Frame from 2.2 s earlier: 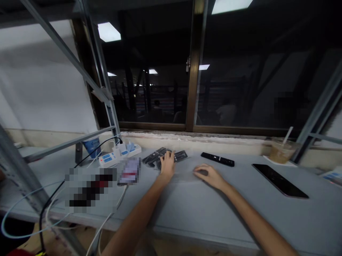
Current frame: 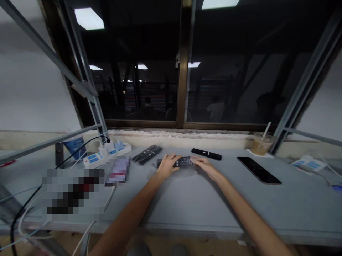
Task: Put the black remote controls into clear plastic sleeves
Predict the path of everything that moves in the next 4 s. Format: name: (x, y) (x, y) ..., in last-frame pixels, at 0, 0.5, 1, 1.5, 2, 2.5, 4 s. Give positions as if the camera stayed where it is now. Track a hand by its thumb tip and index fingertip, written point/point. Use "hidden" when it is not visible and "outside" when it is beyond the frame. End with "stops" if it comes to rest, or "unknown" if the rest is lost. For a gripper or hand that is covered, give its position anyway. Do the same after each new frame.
black remote control: (175, 162) (176, 162) (174, 161) (191, 158) (206, 155) (199, 155) (203, 157)
clear plastic sleeve: (178, 162) (177, 163) (176, 162) (172, 162) (167, 160) (174, 170) (174, 165)
left hand: (178, 167)/(182, 158) (176, 167)/(180, 158) (175, 166)/(180, 156) (170, 165)/(174, 157) (171, 161)/(173, 157) (185, 177)/(184, 168) (160, 160)/(156, 152)

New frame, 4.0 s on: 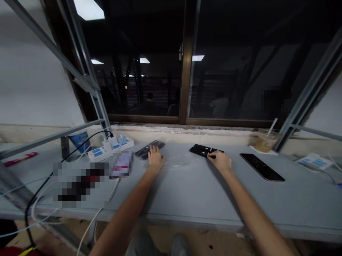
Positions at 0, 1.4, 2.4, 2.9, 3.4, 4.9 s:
black remote control: (153, 151) (162, 145) (174, 152) (175, 152) (182, 149) (200, 153)
clear plastic sleeve: (153, 151) (164, 144) (179, 151) (178, 151) (173, 150) (163, 156)
left hand: (162, 155)/(158, 147) (162, 149)/(163, 141) (170, 156)/(179, 145) (176, 157)/(182, 145) (171, 154)/(176, 143) (167, 161)/(170, 156)
right hand: (209, 156)/(208, 156) (200, 149)/(198, 149) (195, 151)/(192, 152) (194, 153)/(192, 153) (197, 149)/(196, 149) (202, 156)/(207, 151)

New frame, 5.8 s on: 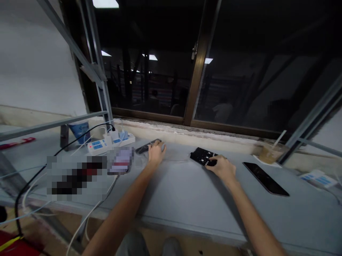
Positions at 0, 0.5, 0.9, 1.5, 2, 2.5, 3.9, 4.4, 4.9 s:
black remote control: (148, 146) (149, 146) (151, 147) (157, 142) (173, 153) (176, 155) (214, 162) (202, 159) (192, 164)
clear plastic sleeve: (148, 146) (149, 146) (153, 147) (159, 141) (179, 152) (182, 155) (168, 144) (169, 157) (169, 154)
left hand: (165, 146)/(165, 144) (155, 151)/(151, 147) (153, 152)/(153, 146) (157, 147)/(159, 137) (172, 156)/(176, 148) (185, 162)/(181, 151) (167, 146)/(165, 147) (172, 165)/(172, 158) (172, 157)/(170, 149)
right hand: (207, 165)/(209, 161) (204, 160)/(203, 160) (204, 161)/(202, 161) (203, 162)/(199, 162) (201, 155)/(199, 155) (204, 154)/(201, 156) (228, 150)/(220, 149) (206, 156)/(207, 151) (193, 169)/(193, 161)

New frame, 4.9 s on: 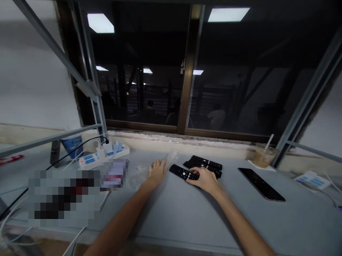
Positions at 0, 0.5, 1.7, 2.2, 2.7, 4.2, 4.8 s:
black remote control: (185, 174) (188, 170) (197, 167) (197, 168) (199, 168) (193, 161) (194, 155)
clear plastic sleeve: (163, 165) (160, 161) (160, 165) (159, 163) (160, 166) (160, 162) (154, 163)
left hand: (167, 167)/(165, 159) (162, 164)/(161, 159) (163, 167)/(168, 162) (162, 165)/(162, 159) (164, 169)/(170, 165) (165, 166)/(174, 159) (165, 164)/(170, 161)
right hand: (188, 179)/(189, 171) (190, 175)/(190, 165) (199, 170)/(199, 167) (197, 173)/(197, 168) (201, 166)/(201, 164) (202, 169)/(191, 162) (206, 168)/(193, 166)

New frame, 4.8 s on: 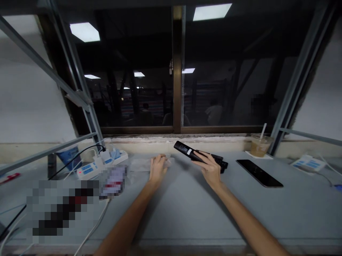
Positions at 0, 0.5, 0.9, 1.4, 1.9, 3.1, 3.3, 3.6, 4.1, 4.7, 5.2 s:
black remote control: (191, 153) (199, 152) (195, 161) (190, 167) (182, 171) (185, 160) (180, 163) (176, 166) (173, 168) (170, 175) (164, 180)
clear plastic sleeve: (153, 165) (153, 167) (155, 166) (156, 171) (162, 173) (172, 165) (174, 165) (177, 166) (178, 167) (175, 173) (168, 179)
left hand: (164, 165)/(168, 161) (167, 166)/(171, 160) (171, 168)/(173, 162) (178, 175)/(177, 169) (179, 174)/(178, 170) (179, 171)/(174, 162) (178, 170)/(175, 162) (181, 172)/(180, 161) (183, 174)/(184, 158) (185, 178)/(184, 168) (180, 179)/(181, 171)
right hand: (204, 164)/(191, 163) (208, 152)/(209, 151) (209, 156)/(205, 156) (203, 156)/(199, 159) (191, 164)/(184, 163) (201, 153)/(200, 156) (198, 158)/(196, 154) (193, 166)/(191, 163) (189, 166)/(186, 162) (196, 160)/(194, 155) (197, 168)/(193, 166)

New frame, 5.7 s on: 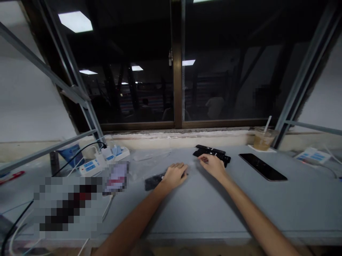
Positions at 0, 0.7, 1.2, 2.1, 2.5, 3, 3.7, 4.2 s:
black remote control: (211, 159) (208, 159) (207, 158) (199, 158) (199, 153) (195, 149) (201, 149) (199, 155)
clear plastic sleeve: (152, 156) (149, 157) (152, 160) (157, 164) (158, 159) (155, 160) (155, 161) (158, 162)
left hand: (185, 174)/(186, 173) (160, 156)/(162, 155) (159, 159)/(160, 155) (167, 164)/(168, 161) (168, 159)/(168, 158) (165, 157)/(167, 148) (166, 162)/(170, 157) (176, 164)/(176, 155)
right hand: (202, 161)/(198, 160) (208, 162)/(206, 158) (213, 162)/(208, 157) (205, 161)/(203, 156) (203, 154)/(201, 149) (208, 155)/(197, 154) (208, 148)/(213, 141) (214, 146)/(212, 147)

